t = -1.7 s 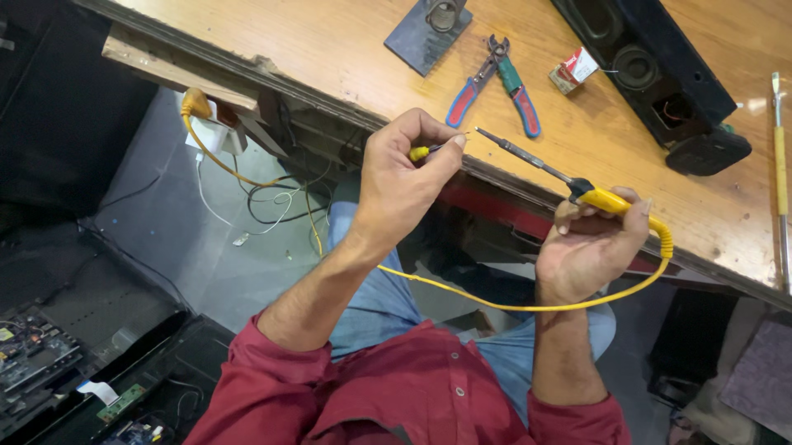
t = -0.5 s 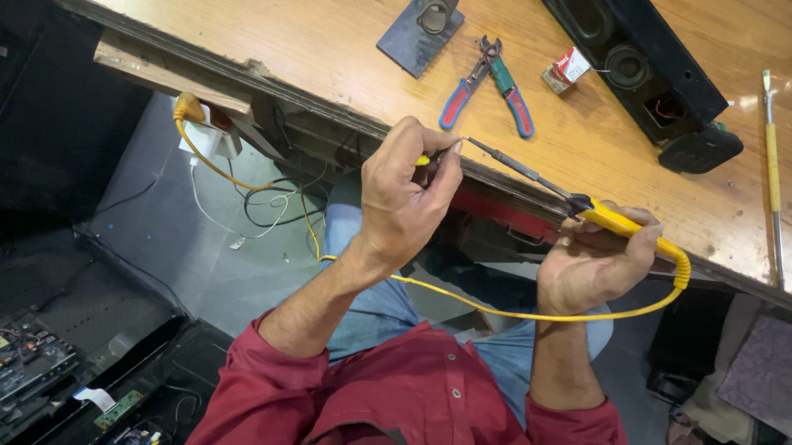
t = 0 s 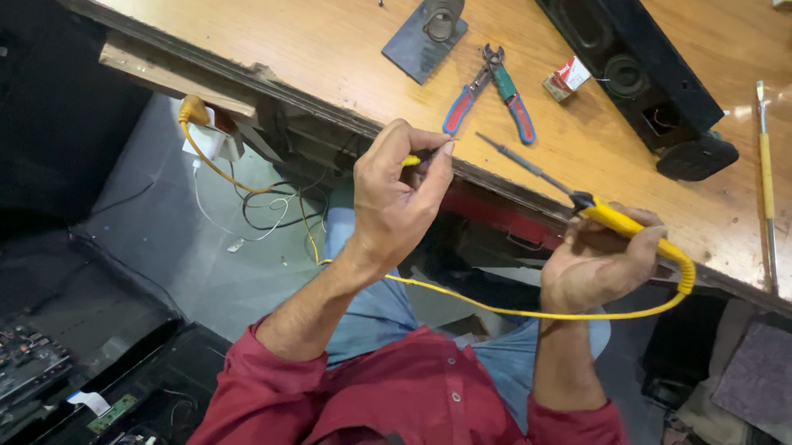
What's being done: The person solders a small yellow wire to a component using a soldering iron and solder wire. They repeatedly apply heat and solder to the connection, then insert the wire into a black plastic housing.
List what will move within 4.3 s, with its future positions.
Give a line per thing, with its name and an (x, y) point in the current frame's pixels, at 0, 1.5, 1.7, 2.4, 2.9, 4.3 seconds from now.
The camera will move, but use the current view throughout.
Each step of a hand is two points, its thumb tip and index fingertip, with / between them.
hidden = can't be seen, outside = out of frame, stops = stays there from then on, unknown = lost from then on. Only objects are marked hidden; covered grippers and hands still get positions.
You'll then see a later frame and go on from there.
yellow soldering iron: (599, 211) (443, 180) stops
short wire with yellow plug: (418, 158) (403, 270) (499, 284) (515, 320) (516, 352) (549, 320)
left hand: (448, 148)/(444, 144) (431, 275)/(430, 263) (520, 290)/(523, 280) (540, 328)/(535, 326) (540, 361)/(534, 359) (571, 328)/(572, 331)
right hand: (663, 237)/(631, 220) (463, 265)/(456, 255) (536, 288)/(538, 278) (556, 318)/(548, 318) (551, 360)/(549, 352) (594, 322)/(604, 322)

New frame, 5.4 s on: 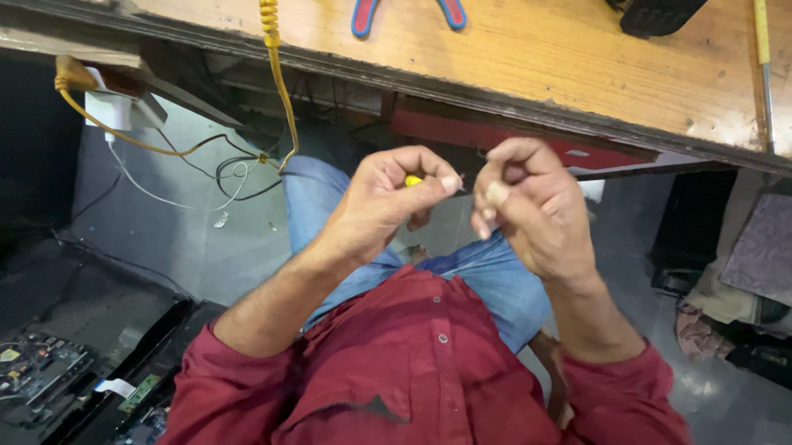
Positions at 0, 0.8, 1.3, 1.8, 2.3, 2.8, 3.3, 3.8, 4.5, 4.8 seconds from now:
short wire with yellow plug: (418, 182) (415, 189) (408, 169) (405, 166) (436, 163) (404, 162) (433, 149) (506, 131) (472, 130) (439, 129)
left hand: (449, 184)/(449, 187) (448, 186)/(451, 187) (436, 161)/(439, 163) (433, 162)/(435, 161) (436, 157)/(452, 152) (397, 139)/(426, 133) (425, 141)/(453, 123) (504, 132)/(517, 120) (463, 137)/(477, 121) (429, 127)/(445, 117)
right hand: (499, 190)/(499, 159) (462, 188)/(477, 158) (476, 166)/(478, 148) (455, 163)/(461, 158) (494, 160)/(490, 158) outside outside outside outside (775, 419)/outside

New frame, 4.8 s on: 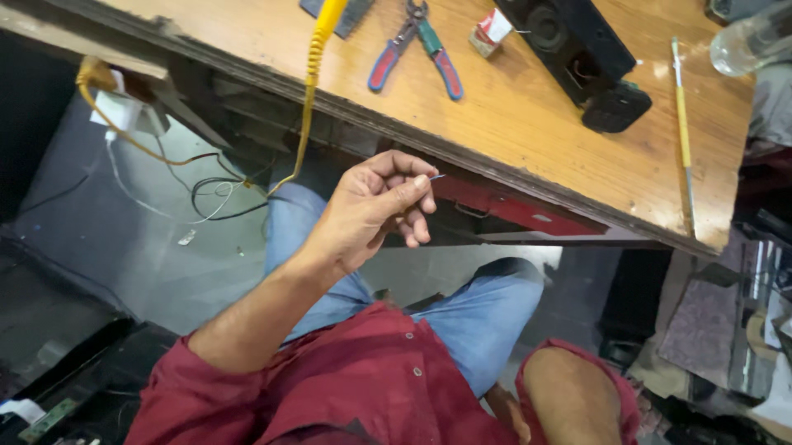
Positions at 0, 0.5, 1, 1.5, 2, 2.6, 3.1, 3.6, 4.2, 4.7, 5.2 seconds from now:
yellow soldering iron: (329, 17) (329, 17) (329, 17) (329, 17) outside outside outside outside stops
short wire with yellow plug: (424, 182) (335, 171) (365, 74) outside outside outside outside outside outside stops
left hand: (418, 180)/(430, 175) (340, 142)/(352, 144) (372, 47)/(380, 53) (287, 13)/(299, 12) outside outside outside outside outside outside outside
right hand: (599, 369)/(618, 380) (396, 157)/(397, 131) (395, 53)/(394, 57) outside outside outside outside outside outside outside outside

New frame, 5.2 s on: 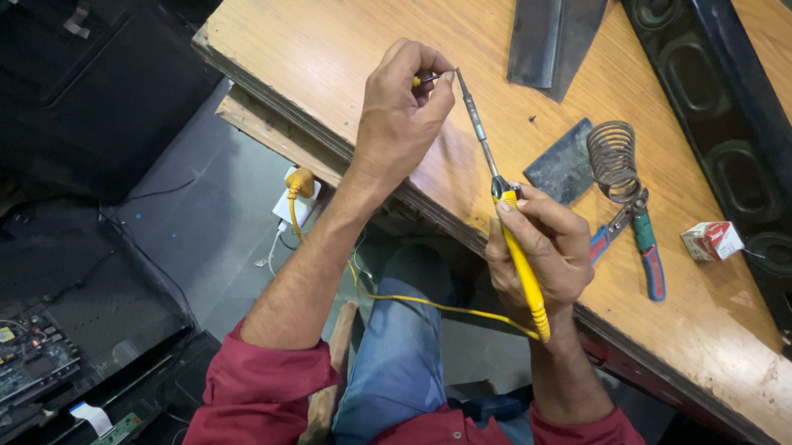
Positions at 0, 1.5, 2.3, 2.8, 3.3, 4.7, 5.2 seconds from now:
yellow soldering iron: (507, 208) (513, 212) (503, 74) (478, 70) (480, 73) (507, 218) (492, 211)
short wire with yellow plug: (422, 80) (428, 85) (402, 97) (397, 96) (396, 96) (384, 83) (385, 82)
left hand: (453, 74)/(447, 76) (458, 79)/(456, 77) (439, 88)/(432, 85) (434, 87)/(429, 86) (428, 88)/(423, 88) (412, 62)/(411, 72) (415, 65)/(413, 72)
right hand: (493, 220)/(503, 212) (501, 224)/(511, 216) (468, 109)/(467, 73) (441, 103)/(442, 79) (448, 112)/(448, 86) (509, 229)/(508, 203) (495, 224)/(492, 196)

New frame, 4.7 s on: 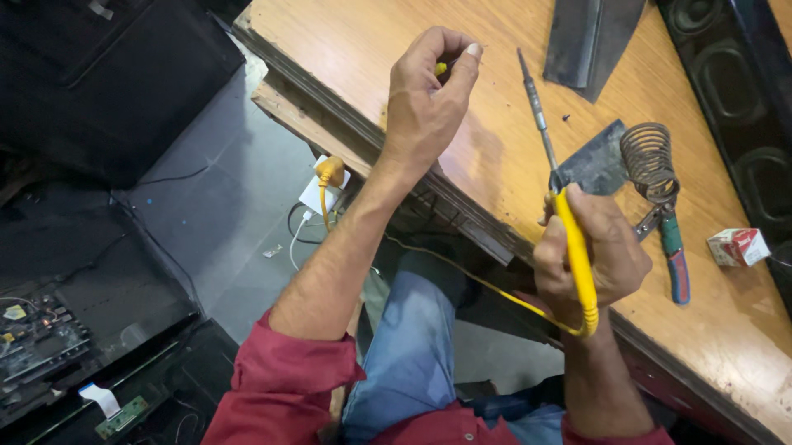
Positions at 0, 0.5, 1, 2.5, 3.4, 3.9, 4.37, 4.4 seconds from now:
yellow soldering iron: (563, 205) (549, 198) (547, 192) (546, 192) (551, 193) (545, 192) stops
right hand: (566, 216)/(571, 189) (553, 210)/(555, 182) (551, 205)/(556, 177) (551, 206)/(557, 177) (560, 204)/(562, 176) (553, 206)/(559, 177) stops

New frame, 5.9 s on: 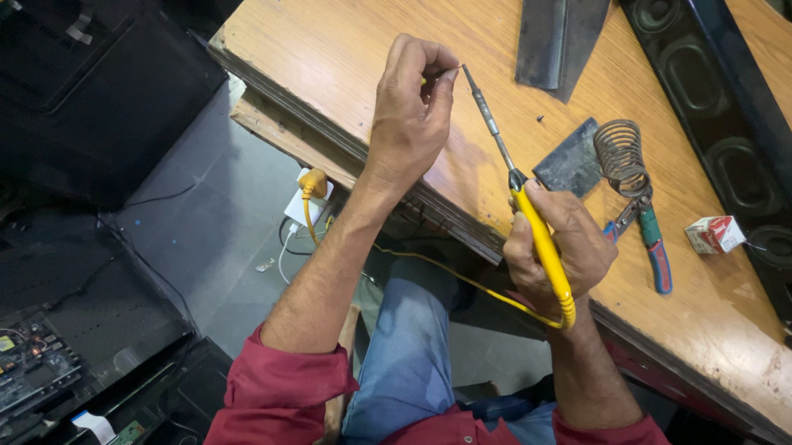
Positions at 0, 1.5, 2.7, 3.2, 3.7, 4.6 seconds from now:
left hand: (453, 73)/(453, 65) (447, 48)/(446, 46) (458, 56)/(454, 54) (455, 57)/(453, 52) (451, 57)/(451, 53) (448, 56)/(449, 54)
right hand: (532, 211)/(533, 183) (526, 215)/(530, 194) (513, 207)/(522, 188) stops

